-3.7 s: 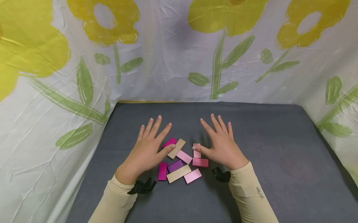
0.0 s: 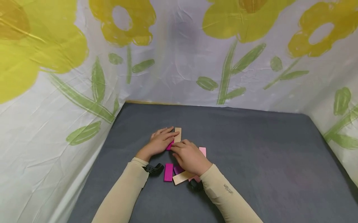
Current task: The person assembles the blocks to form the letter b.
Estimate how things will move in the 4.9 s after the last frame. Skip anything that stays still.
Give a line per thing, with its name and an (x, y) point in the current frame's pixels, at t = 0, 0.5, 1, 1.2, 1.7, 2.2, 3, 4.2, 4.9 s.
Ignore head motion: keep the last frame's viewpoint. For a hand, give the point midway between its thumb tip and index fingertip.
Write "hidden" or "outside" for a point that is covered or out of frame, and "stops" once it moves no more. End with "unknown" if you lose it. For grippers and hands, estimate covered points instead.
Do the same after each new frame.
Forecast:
magenta block: (170, 146) (170, 146) (171, 151) (171, 154) (176, 154) stops
right hand: (169, 151) (168, 155) (170, 162) (170, 163) stops

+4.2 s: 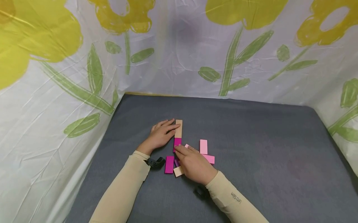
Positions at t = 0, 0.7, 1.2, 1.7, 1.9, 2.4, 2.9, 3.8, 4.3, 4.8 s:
magenta block: (169, 165) (169, 165) (169, 165) (169, 165) (169, 165) (169, 165) (169, 164) (174, 164) (176, 162) (176, 160)
purple block: (177, 162) (178, 162) (178, 162) (185, 162) (187, 162) (190, 161) (193, 160) stops
right hand: (173, 156) (172, 158) (175, 167) (181, 167) (183, 168) (179, 167) (166, 169) (171, 169) (173, 166) (173, 165)

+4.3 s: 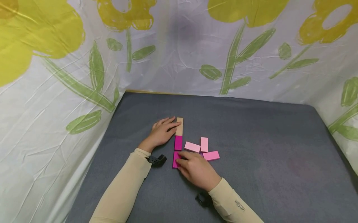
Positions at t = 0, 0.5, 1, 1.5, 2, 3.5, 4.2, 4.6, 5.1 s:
longer natural wood block: hidden hidden hidden hidden hidden (185, 168) (187, 167) (187, 173) (186, 176)
right hand: (174, 164) (174, 162) (174, 162) (174, 162) (174, 162) (183, 167) (185, 170) (184, 174) (183, 178)

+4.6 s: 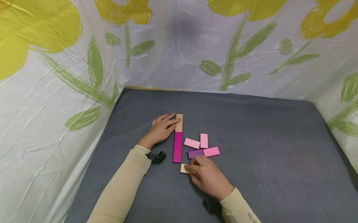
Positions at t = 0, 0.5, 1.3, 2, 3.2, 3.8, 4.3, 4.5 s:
longer natural wood block: (187, 169) (186, 172) (180, 179) (177, 177) stops
right hand: (184, 171) (183, 174) (176, 182) (173, 181) (173, 180) (178, 168) (188, 147) (188, 143)

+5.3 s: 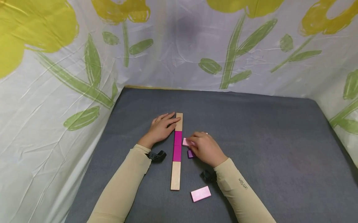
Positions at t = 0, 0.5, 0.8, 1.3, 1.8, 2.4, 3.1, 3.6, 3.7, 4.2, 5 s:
rose pink block: hidden hidden hidden hidden hidden hidden (217, 148) (221, 154) (221, 154) (220, 166) (220, 166)
purple block: (191, 154) (191, 154) (191, 154) (191, 154) (194, 153) (196, 155) (202, 163) (207, 169) stops
right hand: (184, 143) (183, 143) (183, 142) (184, 142) (191, 154) (193, 157) (200, 164) (204, 170) (204, 171) (205, 149) (200, 140)

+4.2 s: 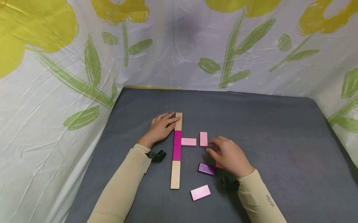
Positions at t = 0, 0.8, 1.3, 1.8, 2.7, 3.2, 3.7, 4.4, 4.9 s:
light pink block: (204, 139) (202, 139) (203, 144) (203, 146) stops
right hand: (204, 148) (199, 140) (201, 144) (201, 146) (201, 146) (202, 145) (214, 150) (215, 158) (211, 160)

